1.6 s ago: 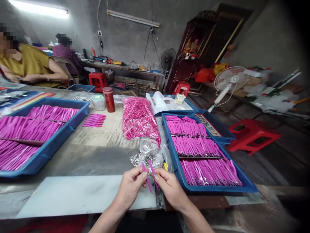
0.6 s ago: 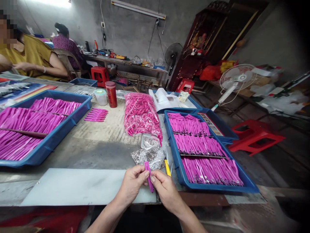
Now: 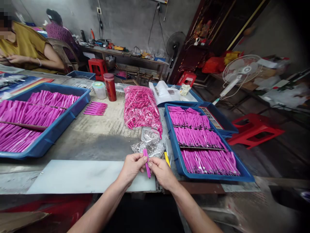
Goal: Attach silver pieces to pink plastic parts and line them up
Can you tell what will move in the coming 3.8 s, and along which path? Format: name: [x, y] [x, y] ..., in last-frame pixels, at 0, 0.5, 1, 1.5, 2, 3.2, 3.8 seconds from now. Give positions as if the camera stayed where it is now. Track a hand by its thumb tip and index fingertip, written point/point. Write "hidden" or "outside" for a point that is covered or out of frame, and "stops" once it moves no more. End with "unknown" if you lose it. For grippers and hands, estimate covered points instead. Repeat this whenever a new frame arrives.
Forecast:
pink plastic handle half: [146, 162] [145, 161] [142, 151] [141, 153] [141, 153] [141, 155] [141, 157]
pink plastic handle half with metal tip: [148, 162] [147, 161] [144, 150] [143, 153] [142, 153] [142, 155] [142, 157]
left hand: [150, 157]/[148, 164] [150, 156]/[147, 162] [145, 154]/[144, 161] [143, 157]/[144, 162] [142, 157]/[143, 162] [143, 151]/[140, 158] [143, 152]/[140, 160]
right hand: [147, 161]/[145, 169] [146, 160]/[143, 167] [147, 150]/[143, 148] [143, 152]/[140, 156] [143, 153]/[139, 157] [143, 146]/[139, 148] [143, 147]/[141, 149]

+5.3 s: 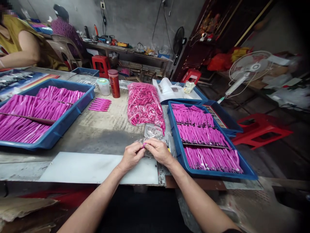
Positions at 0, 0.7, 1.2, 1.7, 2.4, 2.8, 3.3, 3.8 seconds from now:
pink plastic handle half: [143, 146] [143, 144] [144, 149] [144, 163] [147, 152] [141, 142] stops
pink plastic handle half with metal tip: [144, 146] [144, 144] [145, 149] [145, 163] [148, 152] [141, 142] stops
left hand: [144, 149]/[145, 154] [145, 147]/[144, 154] [147, 144]/[143, 150] [149, 156]/[143, 162] [147, 153]/[149, 154] [139, 144]/[140, 145] [136, 143]/[137, 145] [136, 145]/[137, 145]
right hand: [145, 145]/[142, 148] [145, 142]/[142, 145] [147, 139]/[144, 142] [148, 150]/[150, 154] [150, 147]/[150, 154] [142, 134]/[146, 142] [135, 119]/[136, 121] [137, 118]/[137, 120]

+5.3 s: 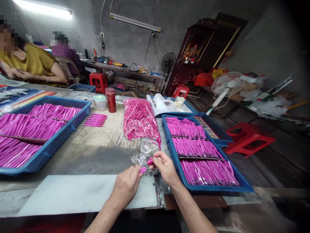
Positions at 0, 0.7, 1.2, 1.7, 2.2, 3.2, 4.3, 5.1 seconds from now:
pink plastic handle half: [143, 170] [145, 173] [145, 173] [145, 175] [144, 176] [145, 178] [145, 177] [140, 173]
pink plastic handle half with metal tip: [144, 170] [146, 173] [146, 174] [146, 175] [145, 177] hidden hidden hidden
glossy dark pink plastic cap: [150, 162] [152, 167] [153, 169] [152, 171] [149, 174] [149, 177] [150, 176] [144, 172]
left hand: [141, 173]/[141, 171] [144, 176]/[143, 173] [143, 177]/[142, 175] [143, 177]/[143, 174] [144, 178]/[144, 176] [144, 181]/[144, 180] [144, 180]/[144, 178] [139, 175]/[139, 173]
right hand: [153, 157]/[154, 158] [156, 163]/[156, 163] [155, 161]/[157, 168] [154, 162]/[155, 171] [151, 165]/[153, 174] [148, 179]/[143, 179] [148, 179]/[145, 176] [152, 160]/[151, 164]

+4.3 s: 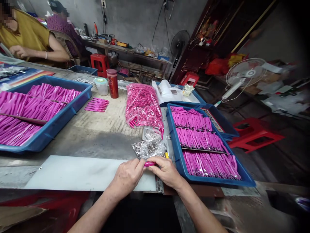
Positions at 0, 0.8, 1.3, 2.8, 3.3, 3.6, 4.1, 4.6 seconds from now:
pink plastic handle half: [145, 164] [140, 160] [139, 159] [139, 159] [139, 160] [140, 161] stops
glossy dark pink plastic cap: [150, 164] [145, 159] [144, 158] [144, 159] [145, 159] [144, 160] [142, 161] [143, 162]
small silver metal piece: hidden hidden hidden hidden [151, 147] [147, 152] [142, 157] [143, 159]
left hand: [144, 167]/[144, 165] [139, 162]/[139, 160] [138, 162]/[138, 160] [139, 162]/[138, 161] [139, 163]/[138, 162] [140, 163]/[138, 163] stops
right hand: [148, 167]/[145, 163] [153, 149]/[152, 152] [152, 149]/[151, 151] [152, 148]/[151, 150] [154, 147]/[152, 150] [149, 152]/[149, 157] [144, 157]/[143, 161] [146, 158]/[144, 163]

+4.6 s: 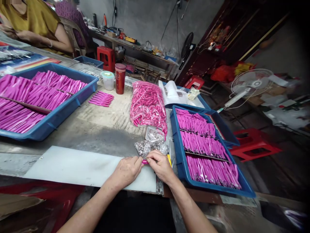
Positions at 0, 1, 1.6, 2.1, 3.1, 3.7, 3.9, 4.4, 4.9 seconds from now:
small silver metal piece: hidden hidden hidden hidden hidden [153, 149] [154, 149] [153, 168] [155, 169]
right hand: [149, 158]/[146, 162] [156, 150]/[152, 152] [155, 149]/[152, 151] [153, 149]/[152, 151] [153, 149]/[153, 151] [154, 148]/[154, 153] [156, 149]/[157, 154] [156, 169]/[155, 174] [156, 169]/[155, 174]

